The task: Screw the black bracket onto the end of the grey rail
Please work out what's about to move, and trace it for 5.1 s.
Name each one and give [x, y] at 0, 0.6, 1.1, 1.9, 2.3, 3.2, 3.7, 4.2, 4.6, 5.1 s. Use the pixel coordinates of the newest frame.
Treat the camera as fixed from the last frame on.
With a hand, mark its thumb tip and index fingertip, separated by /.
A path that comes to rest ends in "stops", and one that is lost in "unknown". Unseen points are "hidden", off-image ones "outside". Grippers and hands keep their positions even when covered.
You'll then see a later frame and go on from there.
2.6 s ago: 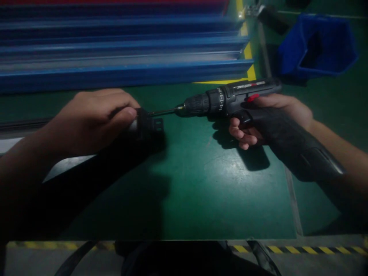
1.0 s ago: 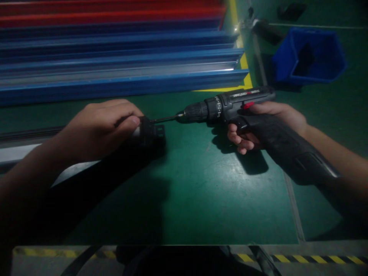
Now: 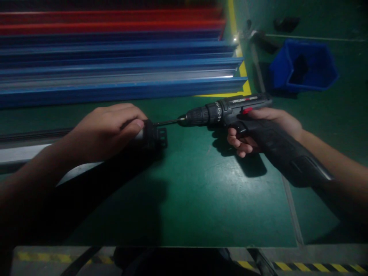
right hand: [250, 113]/[233, 133] [248, 112]/[233, 133] [248, 112]/[232, 133] [245, 112]/[233, 133] [242, 110]/[232, 133] [247, 112]/[233, 133] [249, 111]/[233, 132] [249, 113]/[233, 131] [249, 112]/[233, 131] [253, 122]/[230, 134]

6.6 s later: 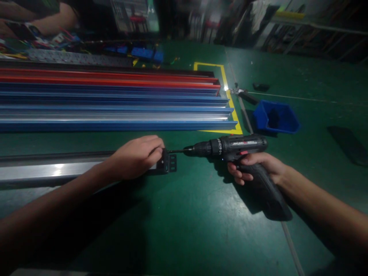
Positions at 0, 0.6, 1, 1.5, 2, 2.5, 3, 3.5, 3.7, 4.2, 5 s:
right hand: [243, 162]/[234, 169] [243, 159]/[231, 167] [243, 158]/[231, 166] [243, 156]/[231, 166] [242, 154]/[231, 165] [242, 153]/[231, 165] [242, 152]/[230, 164] stops

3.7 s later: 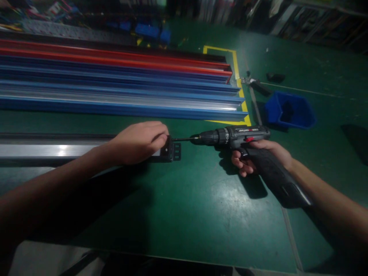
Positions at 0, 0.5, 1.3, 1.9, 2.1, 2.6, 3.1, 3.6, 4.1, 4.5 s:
right hand: [252, 142]/[238, 156] [252, 143]/[239, 155] [252, 141]/[238, 155] [251, 142]/[238, 155] [251, 142]/[238, 154] [252, 145]/[236, 156] [252, 149]/[240, 157] [251, 150]/[241, 159] stops

